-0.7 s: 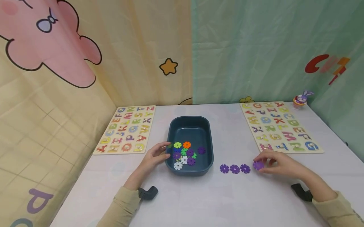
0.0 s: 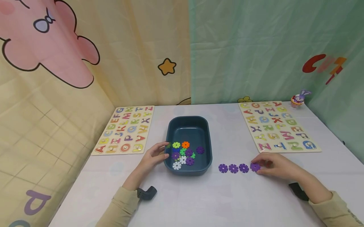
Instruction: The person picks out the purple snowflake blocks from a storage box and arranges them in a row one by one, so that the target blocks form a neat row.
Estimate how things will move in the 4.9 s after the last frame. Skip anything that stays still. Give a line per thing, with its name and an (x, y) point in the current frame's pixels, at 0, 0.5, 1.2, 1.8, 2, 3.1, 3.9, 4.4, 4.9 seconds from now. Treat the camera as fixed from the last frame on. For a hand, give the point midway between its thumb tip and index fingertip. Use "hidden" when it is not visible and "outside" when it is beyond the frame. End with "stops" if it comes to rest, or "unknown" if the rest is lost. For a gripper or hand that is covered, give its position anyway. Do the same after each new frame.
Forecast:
right hand: (254, 168) (255, 169) (255, 170) (244, 150) (232, 146) (188, 152) (186, 154) stops

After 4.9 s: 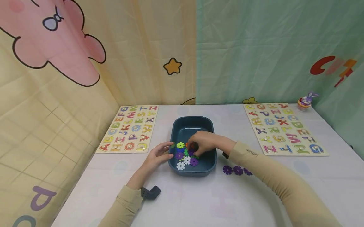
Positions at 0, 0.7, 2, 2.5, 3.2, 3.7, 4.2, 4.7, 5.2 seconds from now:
purple snowflake block: (192, 153) (204, 139) (269, 162) (269, 167) (270, 169) stops
right hand: (189, 153) (203, 142) (269, 166) (268, 171) (268, 172) (268, 172) (268, 173) (264, 160) (228, 142)

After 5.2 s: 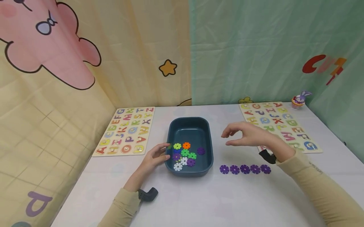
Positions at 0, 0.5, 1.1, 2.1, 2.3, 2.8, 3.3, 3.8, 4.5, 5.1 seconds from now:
purple snowflake block: (201, 151) (201, 151) (201, 151) (196, 146) (195, 146) (193, 144) (203, 133) (237, 135) (273, 150) (279, 163)
right hand: (224, 142) (199, 145) (198, 152) (194, 150) (193, 150) (193, 146) (202, 135) (236, 138) (270, 153) (278, 165)

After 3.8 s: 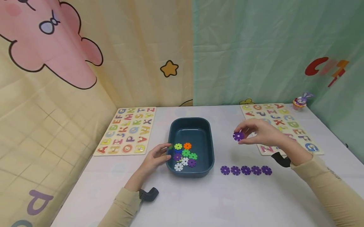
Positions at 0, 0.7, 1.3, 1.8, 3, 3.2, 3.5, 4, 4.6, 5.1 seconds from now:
purple snowflake block: (238, 136) (274, 152) (280, 165) (278, 169) stops
right hand: (237, 139) (271, 154) (279, 167) (277, 171) (277, 168) (274, 161) (248, 148) (205, 147) (190, 158) (188, 164)

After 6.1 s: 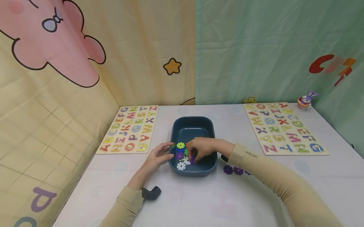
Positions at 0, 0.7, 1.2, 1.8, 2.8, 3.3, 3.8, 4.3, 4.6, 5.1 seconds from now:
purple snowflake block: (193, 160) (192, 155) (199, 146) (232, 140) (285, 155) (290, 166) (292, 169) stops
right hand: (191, 163) (189, 157) (197, 149) (229, 142) (285, 156) (289, 167) (290, 169) (292, 170) stops

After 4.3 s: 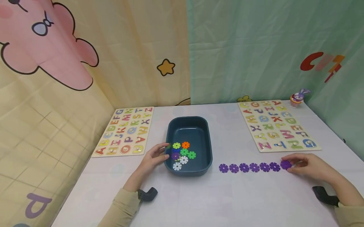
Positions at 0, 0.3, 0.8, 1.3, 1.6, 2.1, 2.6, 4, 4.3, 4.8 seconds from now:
right hand: (286, 167) (286, 168) (285, 169) (285, 168) (285, 168) (280, 159) (230, 135) (174, 155) stops

